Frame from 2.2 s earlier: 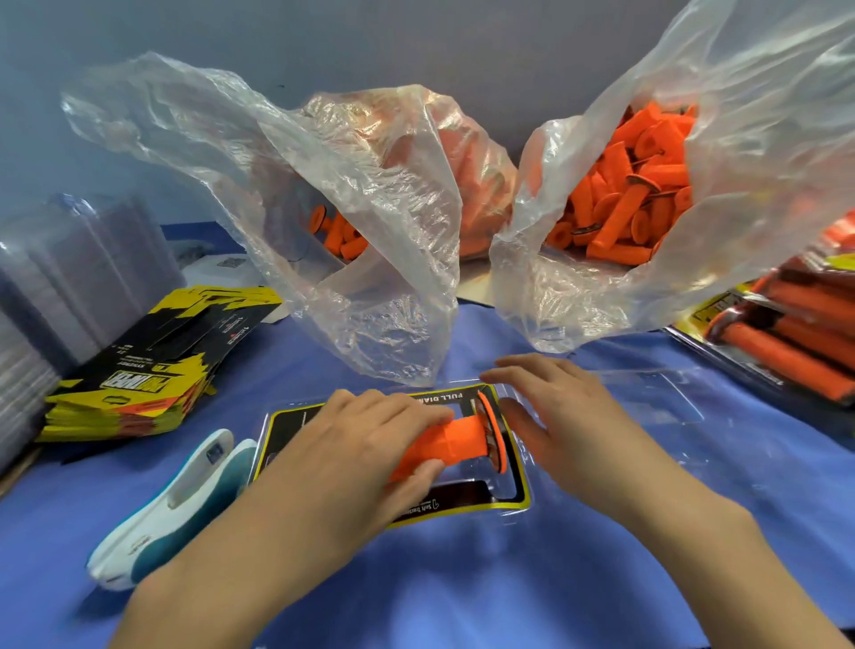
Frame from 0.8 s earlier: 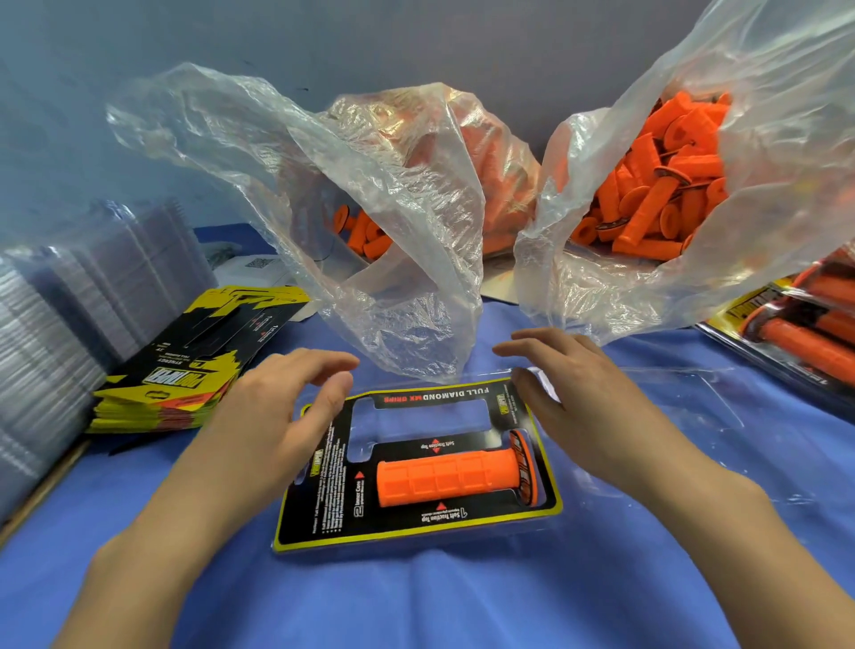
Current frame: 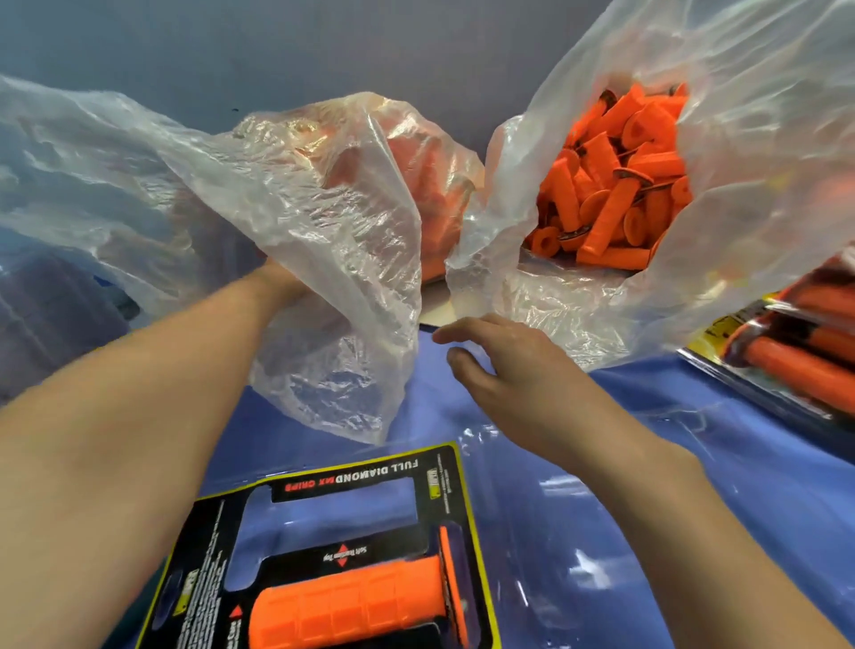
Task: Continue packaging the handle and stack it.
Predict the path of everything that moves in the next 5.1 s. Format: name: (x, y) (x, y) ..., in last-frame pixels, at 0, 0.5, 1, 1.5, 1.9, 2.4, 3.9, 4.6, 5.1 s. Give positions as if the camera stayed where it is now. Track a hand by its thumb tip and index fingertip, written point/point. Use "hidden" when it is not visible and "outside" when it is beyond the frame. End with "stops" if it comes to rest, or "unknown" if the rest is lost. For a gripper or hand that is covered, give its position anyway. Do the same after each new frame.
orange handlebar grip: hidden hidden (177, 176) (148, 400) (178, 389) (149, 357) (244, 447) (294, 517) (309, 527)
right hand: (456, 347)/(428, 335) (484, 329)/(457, 318) (451, 332)/(423, 320) (213, 408)/(197, 353) (234, 402)/(222, 399) (213, 425)/(224, 422) (286, 450)/(309, 385) (362, 518)/(333, 472) (374, 518)/(354, 474)

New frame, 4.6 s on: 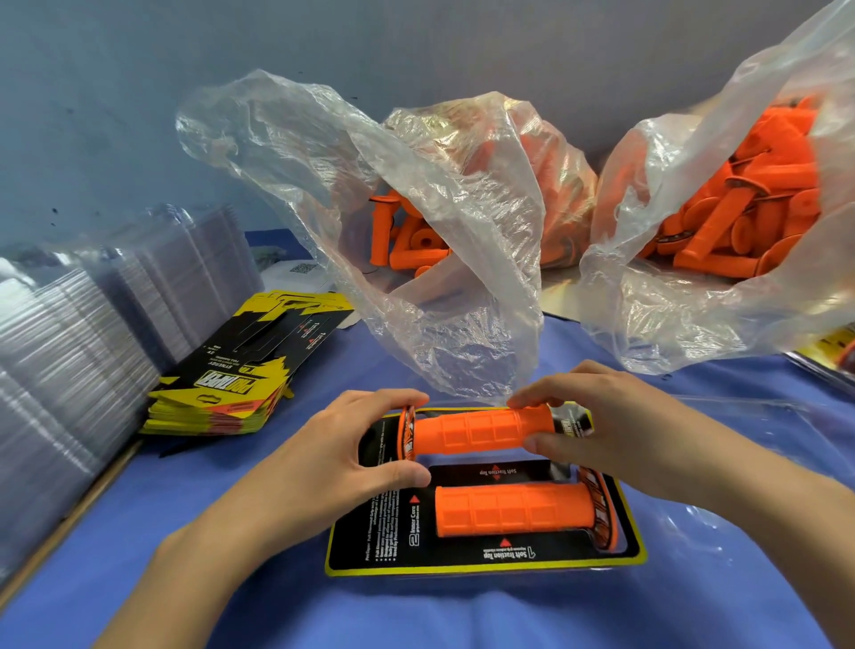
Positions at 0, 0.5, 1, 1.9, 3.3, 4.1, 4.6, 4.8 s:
clear blister pack with black and yellow card: (484, 492) (484, 492) (484, 492) (484, 481) (504, 491) (526, 474) (539, 467) (570, 473)
orange handlebar grip: (518, 508) (518, 508) (518, 508) (521, 490) (550, 507) (572, 495) (591, 495) (618, 493)
orange handlebar grip: (478, 431) (479, 444) (485, 441) (485, 449) (525, 455) (533, 444) (545, 446) (573, 446)
left hand: (429, 480)/(431, 392) (436, 492)/(443, 410) (415, 434)/(420, 396) (335, 427)/(329, 455) (360, 458)/(378, 473) (413, 474)/(406, 464) (500, 542)/(488, 552) (480, 548)/(466, 555)
right hand: (520, 445)/(500, 404) (522, 450)/(500, 414) (533, 397)/(505, 384) (839, 475)/outside (624, 515)/(583, 461) (603, 560)/(544, 537) (595, 549)/(569, 546) (634, 536)/(608, 542)

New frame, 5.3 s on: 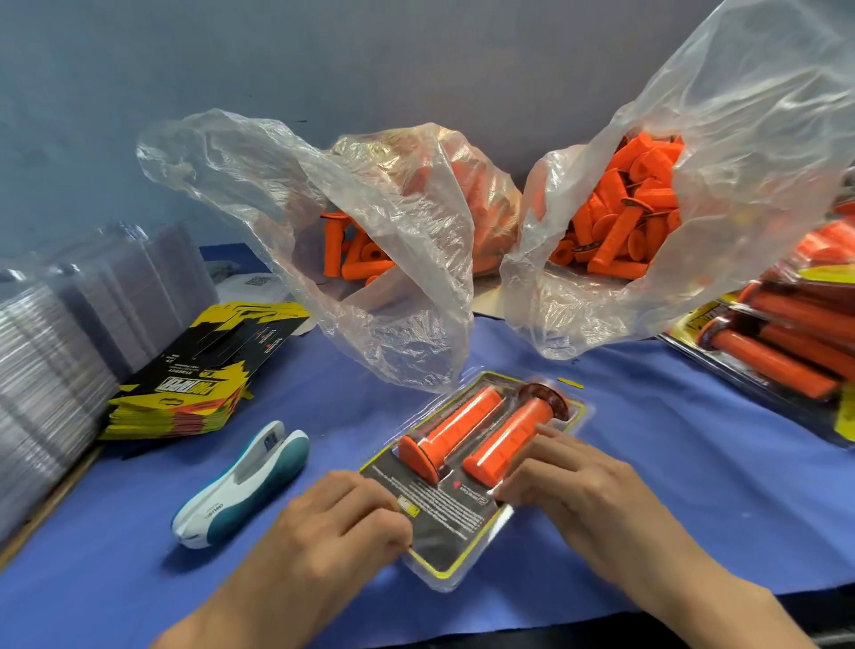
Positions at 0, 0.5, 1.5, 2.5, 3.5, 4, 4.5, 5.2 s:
clear blister pack with black and yellow card: (470, 466) (464, 469) (458, 471) (466, 448) (450, 432) (454, 431) stops
orange handlebar grip: (510, 439) (490, 422) (433, 424) (440, 402) (429, 395) (432, 395) (433, 398) (438, 400)
orange handlebar grip: (454, 430) (438, 437) (416, 467) (433, 448) (427, 439) (429, 439) stops
teal and white stapler: (242, 484) (242, 484) (242, 484) (242, 484) (257, 467) (324, 504) (448, 572) (489, 555)
left hand: (402, 520)/(394, 536) (435, 544)/(412, 559) (471, 539)/(451, 556) (380, 461)/(359, 459) (279, 471)/(231, 426) unknown
right hand: (514, 480)/(507, 499) (502, 538)/(519, 551) (514, 555)/(519, 571) (562, 513)/(559, 531) (498, 493)/(497, 494) (496, 494)/(496, 499) (497, 495)/(503, 503) (515, 511)/(533, 524)

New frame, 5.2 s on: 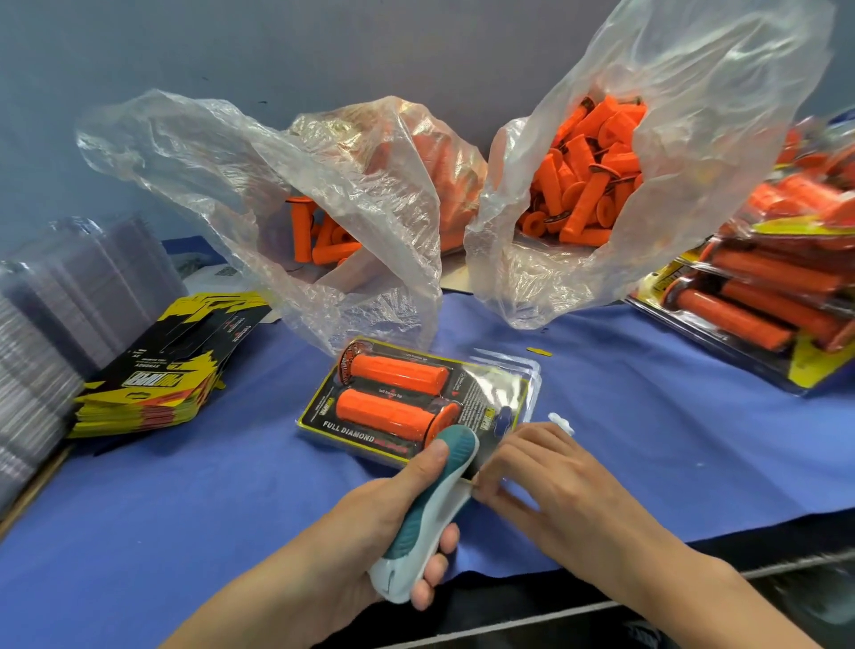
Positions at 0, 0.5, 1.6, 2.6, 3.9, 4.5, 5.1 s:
clear blister pack with black and yellow card: (418, 404) (419, 408) (421, 406) (393, 458) (416, 398) (432, 385) (422, 387)
orange handlebar grip: (397, 373) (399, 373) (400, 372) (437, 412) (452, 408) (444, 397) (449, 398)
orange handlebar grip: (391, 418) (392, 416) (397, 413) (382, 417) (425, 372) (440, 362) (433, 366)
teal and white stapler: (425, 513) (427, 517) (258, 488) (195, 444) (195, 444) (195, 444) (221, 427)
left hand: (458, 442)/(480, 506) (464, 449)/(472, 523) (300, 466)/(274, 498) (367, 402)/(373, 424) (425, 444)/(423, 452) (377, 424)/(375, 433) (254, 436)/(202, 415)
right hand: (475, 475)/(493, 486) (476, 477)/(491, 487) (484, 463)/(474, 458) (460, 385)/(449, 367) (499, 419)/(481, 417) (465, 439)/(455, 409) (491, 460)/(448, 434)

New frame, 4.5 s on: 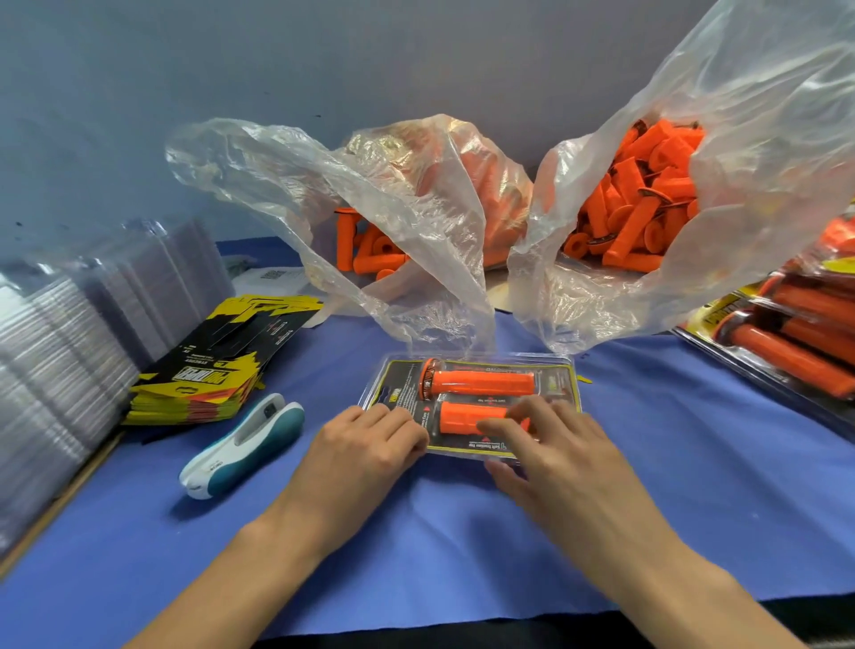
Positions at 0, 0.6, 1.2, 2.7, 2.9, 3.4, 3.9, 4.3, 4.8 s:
clear blister pack with black and yellow card: (470, 405) (459, 406) (455, 406) (462, 410) (462, 413) (465, 412) (467, 409) (423, 357) (454, 464)
orange handlebar grip: (481, 419) (486, 420) (485, 418) (481, 422) (475, 424) (466, 427) (487, 422) (474, 382) (492, 490)
orange handlebar grip: (480, 383) (471, 386) (468, 385) (476, 390) (476, 391) (477, 391) (485, 390) (397, 387) (423, 458)
teal and white stapler: (243, 447) (262, 429) (412, 509) (456, 505) (456, 512) (449, 511) (248, 439) (225, 454) (225, 454)
left hand: (411, 439)/(409, 449) (291, 440)/(243, 414) (446, 444)/(460, 502) (481, 436)/(495, 485) (484, 440)/(495, 494) (484, 445)/(497, 500) (274, 454)/(216, 448) (325, 321)/(382, 340) (377, 360)/(421, 385)
right hand: (501, 464)/(493, 432) (525, 488)/(483, 458) (496, 457)/(500, 472) (507, 454)/(499, 457) (493, 458)/(471, 415) (491, 469)/(471, 417) (499, 437)/(505, 454) (497, 337)/(488, 347) (525, 334)/(475, 363)

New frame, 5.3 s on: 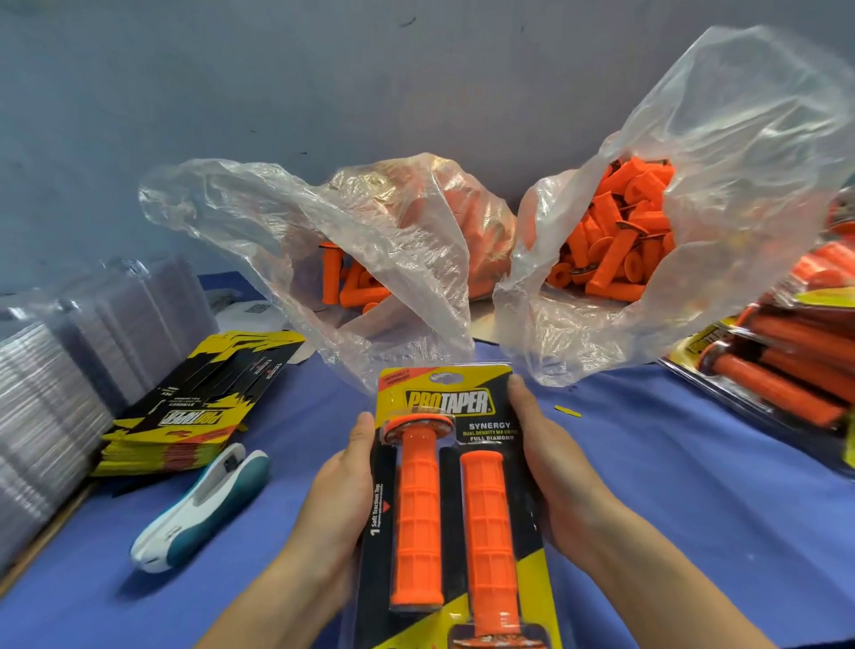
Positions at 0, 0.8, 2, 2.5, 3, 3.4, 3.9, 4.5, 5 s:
clear blister pack with black and yellow card: (452, 515) (523, 458) hidden (843, 224) (843, 224) hidden hidden hidden hidden
orange handlebar grip: (490, 546) (553, 517) hidden outside hidden hidden hidden hidden hidden
orange handlebar grip: (418, 511) (488, 449) hidden outside hidden hidden hidden hidden hidden
left hand: (369, 408)/(417, 440) (449, 451)/(467, 469) unknown
right hand: (506, 374)/(462, 403) (617, 365)/(565, 373) outside (828, 331)/(803, 320) (492, 413)/(481, 425) (391, 477)/(371, 478) (299, 487)/(270, 490) outside outside

